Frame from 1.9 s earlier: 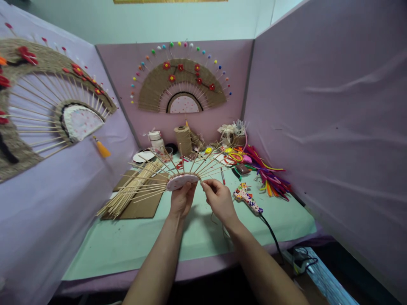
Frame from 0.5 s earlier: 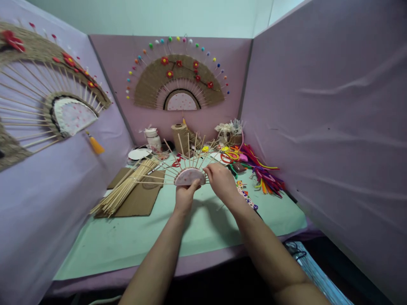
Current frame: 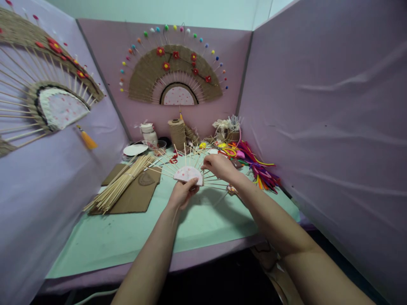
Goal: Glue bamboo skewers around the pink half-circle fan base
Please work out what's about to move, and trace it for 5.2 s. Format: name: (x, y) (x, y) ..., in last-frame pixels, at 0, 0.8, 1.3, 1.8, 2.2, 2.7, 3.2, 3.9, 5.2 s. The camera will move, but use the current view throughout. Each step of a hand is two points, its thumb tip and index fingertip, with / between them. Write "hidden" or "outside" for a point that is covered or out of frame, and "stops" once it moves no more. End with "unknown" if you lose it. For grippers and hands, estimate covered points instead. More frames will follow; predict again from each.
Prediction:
pink half-circle fan base with bamboo skewers: (189, 175) (190, 178) (177, 175) (179, 174) (181, 175) (178, 175) (178, 175) (180, 175) (186, 177)
strand of jute twine: (203, 168) (198, 165) (191, 174) (194, 172) (196, 172) (194, 173) (195, 173) (195, 174) hidden
left hand: (199, 178)/(196, 175) (199, 180)/(196, 178) (185, 172)/(181, 171) (188, 173)/(183, 170) (191, 174)/(186, 171) (189, 174)/(185, 173) (187, 173)/(183, 171) (189, 174)/(186, 172) (193, 174)/(193, 175)
right hand: (202, 166)/(204, 167) (198, 157)/(196, 154) (194, 175)/(195, 175) (196, 173)/(196, 175) (199, 172)/(199, 175) (198, 178)/(192, 171) (200, 179)/(199, 166) (198, 179)/(194, 175) (200, 177)/(201, 176)

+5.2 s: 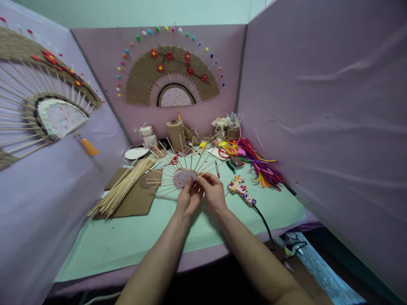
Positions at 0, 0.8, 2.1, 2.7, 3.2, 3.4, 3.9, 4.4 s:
pink half-circle fan base with bamboo skewers: (185, 178) (186, 179) (196, 174) (195, 175) (193, 176) (191, 177) (189, 179) (187, 179)
strand of jute twine: hidden hidden hidden hidden (181, 189) (194, 191) (181, 196) (176, 217)
left hand: (192, 175)/(193, 176) (193, 176)/(193, 176) (191, 170)/(193, 169) (191, 175)/(190, 177) (180, 198)/(180, 196) (194, 189)/(193, 186) (181, 179)/(183, 185) (190, 181)/(192, 191)
right hand: (199, 177)/(200, 176) (200, 178)/(202, 177) (208, 174)/(213, 176) (208, 173)/(213, 176) (206, 175)/(211, 177) (204, 177)/(208, 178) (201, 180)/(203, 180) (200, 181)/(201, 182)

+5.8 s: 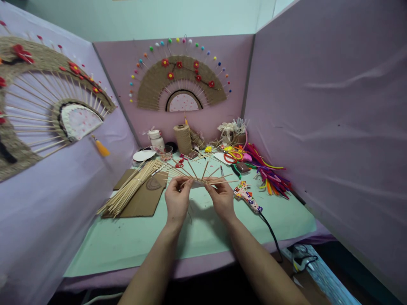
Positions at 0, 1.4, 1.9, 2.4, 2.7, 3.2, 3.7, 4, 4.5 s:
left hand: (192, 178)/(186, 179) (191, 181)/(188, 180) (191, 185)/(188, 184) stops
right hand: (206, 184)/(209, 183) (200, 188)/(203, 183) (199, 189)/(201, 187) (201, 188)/(204, 189) (197, 191)/(201, 184) (200, 190)/(202, 190) (199, 191)/(202, 185) (199, 190)/(202, 189) (198, 191)/(199, 186)

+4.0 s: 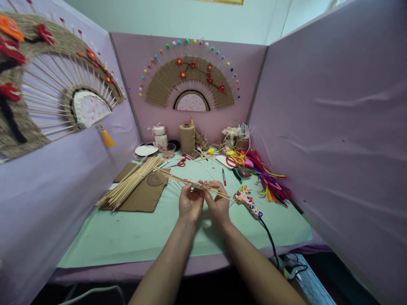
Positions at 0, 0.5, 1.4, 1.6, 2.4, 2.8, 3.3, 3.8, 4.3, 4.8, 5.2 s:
pink half-circle fan base with bamboo skewers: (198, 186) (198, 186) (199, 186) (198, 186) (204, 182) (197, 181) (201, 185) (196, 181) (199, 183) (196, 181) (193, 180)
strand of jute twine: hidden hidden hidden hidden hidden (207, 215) (209, 212) (206, 215) (206, 211) (206, 206) (197, 189)
left hand: (193, 183)/(190, 182) (196, 184)/(193, 182) (203, 186)/(195, 182) (202, 186)/(194, 182) (202, 183)/(202, 179) (197, 182)/(195, 178) (207, 187)/(204, 179) (198, 182)/(196, 178) (201, 184)/(199, 178) (199, 183)/(197, 175) (194, 180)/(195, 177)
right hand: (204, 189)/(207, 188) (203, 190)/(205, 186) (206, 189)/(209, 189) (206, 189)/(208, 189) (218, 180)/(219, 179) (220, 185)/(226, 176) (217, 189)/(215, 177) (213, 191)/(217, 175) (212, 190)/(213, 176) (210, 189)/(208, 184) (199, 194)/(198, 195)

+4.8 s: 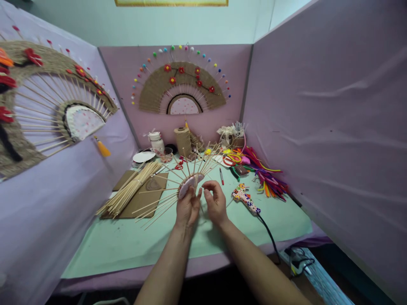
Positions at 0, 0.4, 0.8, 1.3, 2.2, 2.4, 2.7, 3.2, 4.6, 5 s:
floral-patterned hot glue gun: (245, 197) (245, 197) (245, 197) (245, 197) (242, 193) (246, 186) (241, 187) (220, 198) (224, 193) (224, 193)
strand of jute twine: (202, 208) (192, 192) (205, 178) (202, 200) (198, 215) (198, 215) (201, 217) (204, 210) (214, 208) (214, 209)
left hand: (193, 185)/(191, 178) (189, 183)/(190, 179) (187, 181)/(188, 178) (183, 181)/(185, 178) (196, 185)/(192, 183) (195, 185)/(192, 183) (197, 187)/(193, 181) (200, 188)/(196, 181) stops
right hand: (205, 190)/(202, 185) (194, 196)/(193, 197) (208, 181)/(209, 180) (208, 186)/(205, 195) (242, 200)/(246, 195) (244, 190)/(244, 189) (235, 195)/(234, 200) (218, 206)/(223, 222) (223, 198)/(224, 214) (222, 198)/(219, 211)

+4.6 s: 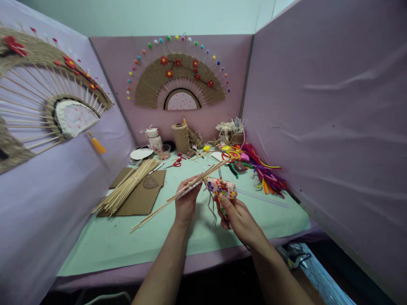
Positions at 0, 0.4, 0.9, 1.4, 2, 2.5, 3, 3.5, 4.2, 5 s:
floral-patterned hot glue gun: (222, 191) (222, 190) (221, 192) (221, 193) (219, 194) (216, 196) (213, 198) (213, 205) (245, 189) (248, 195)
strand of jute twine: (212, 206) (211, 206) (211, 207) (206, 209) (200, 211) (196, 215) (195, 216) (195, 214) (195, 211) (199, 174)
left hand: (200, 185)/(195, 179) (200, 185)/(195, 179) (200, 185)/(195, 178) (201, 185)/(196, 179) (200, 186)/(195, 179) (200, 188)/(196, 180) (199, 187)/(195, 179) (198, 186)/(192, 181) (191, 183)/(186, 178) (193, 185)/(187, 178)
right hand: (221, 196)/(221, 211) (220, 195)/(216, 209) (220, 197)/(215, 210) (219, 199)/(213, 210) (217, 201)/(214, 216) (214, 203)/(212, 218) (211, 207)/(212, 222) (215, 211)/(207, 220) (239, 188)/(241, 181) (202, 175)/(198, 178)

